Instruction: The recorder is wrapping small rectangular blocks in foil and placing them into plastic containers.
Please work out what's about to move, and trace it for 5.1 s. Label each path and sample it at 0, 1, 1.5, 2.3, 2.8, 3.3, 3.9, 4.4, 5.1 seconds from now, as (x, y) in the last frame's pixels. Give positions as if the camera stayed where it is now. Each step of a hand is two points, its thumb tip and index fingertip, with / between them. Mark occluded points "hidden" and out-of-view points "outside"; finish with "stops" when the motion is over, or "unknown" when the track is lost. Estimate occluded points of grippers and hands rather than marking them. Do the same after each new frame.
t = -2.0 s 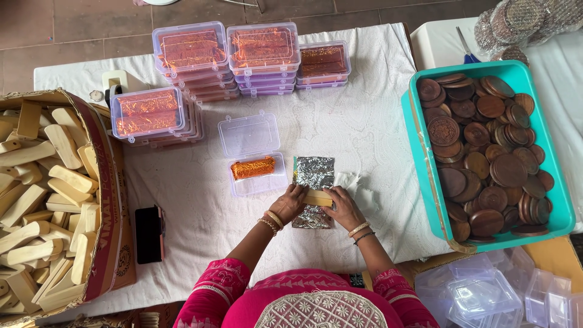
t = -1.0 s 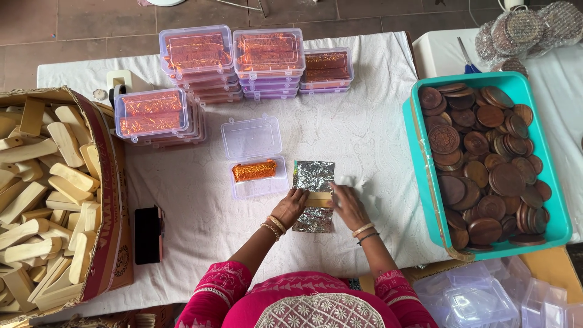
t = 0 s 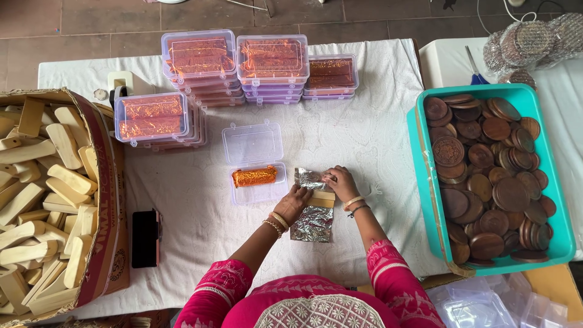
orange and silver foil wrapper: (312, 206) (313, 215) (312, 217) (313, 216) (313, 213) (314, 215) stops
left hand: (301, 203)/(312, 189) (304, 191)/(305, 177) (298, 204)/(302, 202) (299, 209)/(298, 205) (308, 203)/(310, 190) (307, 203)/(310, 195) (303, 202)/(309, 198) (300, 207)/(310, 204) (300, 212)/(310, 212)
right hand: (323, 180)/(324, 173) (323, 207)/(324, 198) (326, 207)/(324, 199) (327, 205)/(325, 202) (327, 205)/(325, 202) (329, 197)/(331, 189) (326, 209)/(325, 190) (326, 211)/(324, 197) (328, 213)/(324, 203)

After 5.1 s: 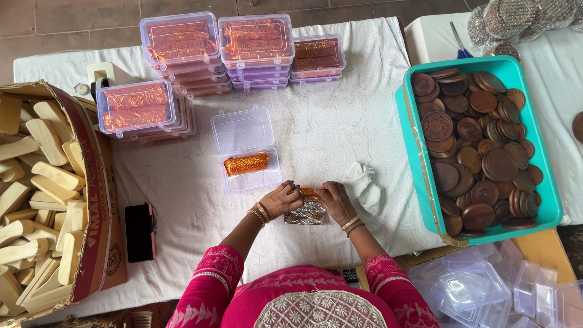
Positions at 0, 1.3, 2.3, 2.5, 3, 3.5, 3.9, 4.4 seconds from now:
orange and silver foil wrapper: (307, 203) (308, 205) (306, 210) (308, 210) (308, 205) (308, 207) (305, 209) (254, 184)
left hand: (291, 201)/(301, 199) (298, 206)/(300, 200) (296, 215)/(298, 208) (294, 217)/(300, 214) (296, 217)/(300, 213) (296, 212)/(302, 198) (294, 217)/(298, 204) (245, 192)/(242, 181)
right hand: (320, 199)/(315, 189) (315, 206)/(316, 196) (314, 216)/(316, 208) (315, 220)/(316, 214) (307, 229)/(316, 218) (312, 217)/(311, 198) (311, 216)/(309, 202) (262, 190)/(263, 177)

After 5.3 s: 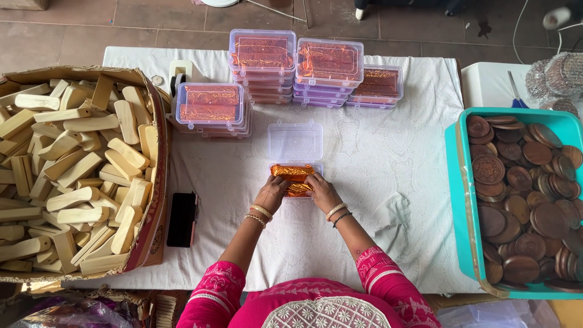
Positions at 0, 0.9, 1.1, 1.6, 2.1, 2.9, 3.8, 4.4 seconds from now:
white wiping cloth: (394, 213) (394, 213) (394, 213) (394, 213) (394, 213) (381, 210) (325, 159) (345, 180)
clear purple hinged container: (296, 178) (296, 178) (296, 178) (293, 175) (294, 177) (294, 175) (294, 177) (306, 171)
left hand: (286, 192)/(290, 183) (278, 182)/(279, 177) (271, 162)/(267, 152) (264, 125)/(268, 122) (279, 193)/(278, 180) (277, 190)/(264, 170) (276, 189)/(267, 173) (279, 181)/(277, 165)
right hand: (309, 193)/(307, 183) (313, 187)/(313, 180) (318, 182)/(319, 176) (318, 190)/(320, 178) (322, 187)/(320, 177) (375, 213)/(372, 203) (323, 172)/(325, 165) (351, 186)/(353, 178)

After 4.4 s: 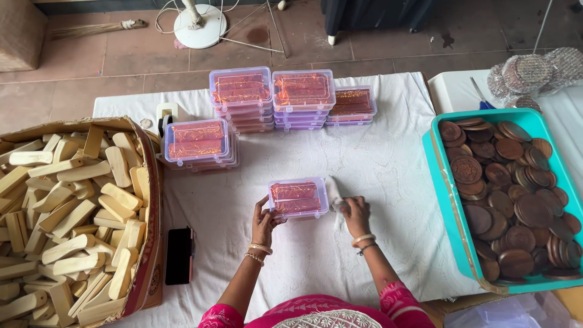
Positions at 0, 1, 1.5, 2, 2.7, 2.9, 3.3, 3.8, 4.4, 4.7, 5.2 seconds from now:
white wiping cloth: (337, 202) (347, 198) (353, 195) (353, 195) (353, 195) (353, 195) (353, 195) (353, 195) (340, 206) stops
clear purple hinged container: (298, 198) (322, 191) (334, 179) (342, 171) (377, 99) (364, 90) (358, 91) stops
left hand: (272, 211)/(268, 196) (294, 205)/(290, 193) (305, 196)/(300, 185) (312, 192)/(305, 181) (303, 234)/(305, 225) (299, 250)/(304, 241) (297, 249)/(302, 244) (297, 248)/(305, 240) (286, 233)/(290, 229) (260, 190)/(262, 185) (233, 103)/(219, 97)
right hand: (344, 208)/(345, 200) (339, 214)/(341, 194) (350, 201)/(359, 180) (362, 189)/(365, 174) (388, 116)/(399, 110) (374, 105)/(385, 96) (369, 104)/(377, 98) (363, 155)/(367, 150) (343, 231)/(343, 217) stops

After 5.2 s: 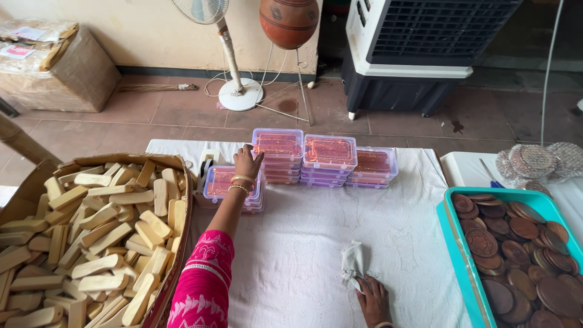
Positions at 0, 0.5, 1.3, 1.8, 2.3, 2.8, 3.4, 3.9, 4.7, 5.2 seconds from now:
white wiping cloth: (353, 262) (364, 255) (386, 275) (386, 275) (355, 286) (361, 320) (285, 295) (314, 274) outside outside
pale wooden block: hidden hidden hidden hidden hidden (128, 291) (232, 290) (318, 289) (305, 266) (303, 261)
left hand: (262, 153)/(252, 147) (289, 246)/(285, 231) (297, 316)/(301, 294) (257, 296)/(259, 291) (128, 288)/(122, 270) (125, 270)/(123, 270) (291, 278)/(305, 268) (316, 285)/(314, 288) (306, 268)/(300, 261) (154, 257)/(155, 254)
right hand: (358, 291)/(359, 276) (363, 287)/(364, 274) outside (388, 318)/(395, 297) (353, 292)/(358, 284) (369, 320)/(369, 317) (285, 297)/(280, 270) (331, 260)/(316, 266) (350, 306)/(345, 306) (376, 316)/(376, 301)

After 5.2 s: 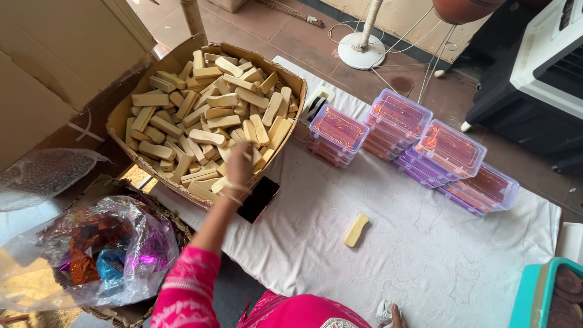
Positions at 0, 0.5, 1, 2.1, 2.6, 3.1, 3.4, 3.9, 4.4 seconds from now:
white wiping cloth: (386, 313) (384, 306) (384, 240) (360, 265) (380, 251) (375, 242) (377, 242) (394, 239) (394, 234)
pale wooden block: (356, 231) (356, 231) (356, 231) (356, 231) (356, 223) (359, 224) (358, 225) (360, 221) (358, 218)
pale wooden block: hidden (207, 129) (340, 241) (363, 240) (369, 234) (367, 229) (365, 229) (366, 227) (364, 223)
left hand: (253, 149)/(254, 148) (213, 144)/(211, 129) (335, 231)/(343, 232) (359, 242)/(358, 238) (354, 240)/(357, 218) (353, 239)/(355, 222) (358, 248)/(353, 221) (348, 237)/(352, 216) (347, 233)/(351, 214)
right hand: (392, 307)/(397, 297) (392, 313)/(388, 309) (378, 244)/(380, 235) (355, 258)/(349, 251) (364, 241)/(369, 245) (361, 241)/(368, 240) (363, 240)/(366, 239) (385, 239)/(385, 232) (383, 245)/(385, 228)

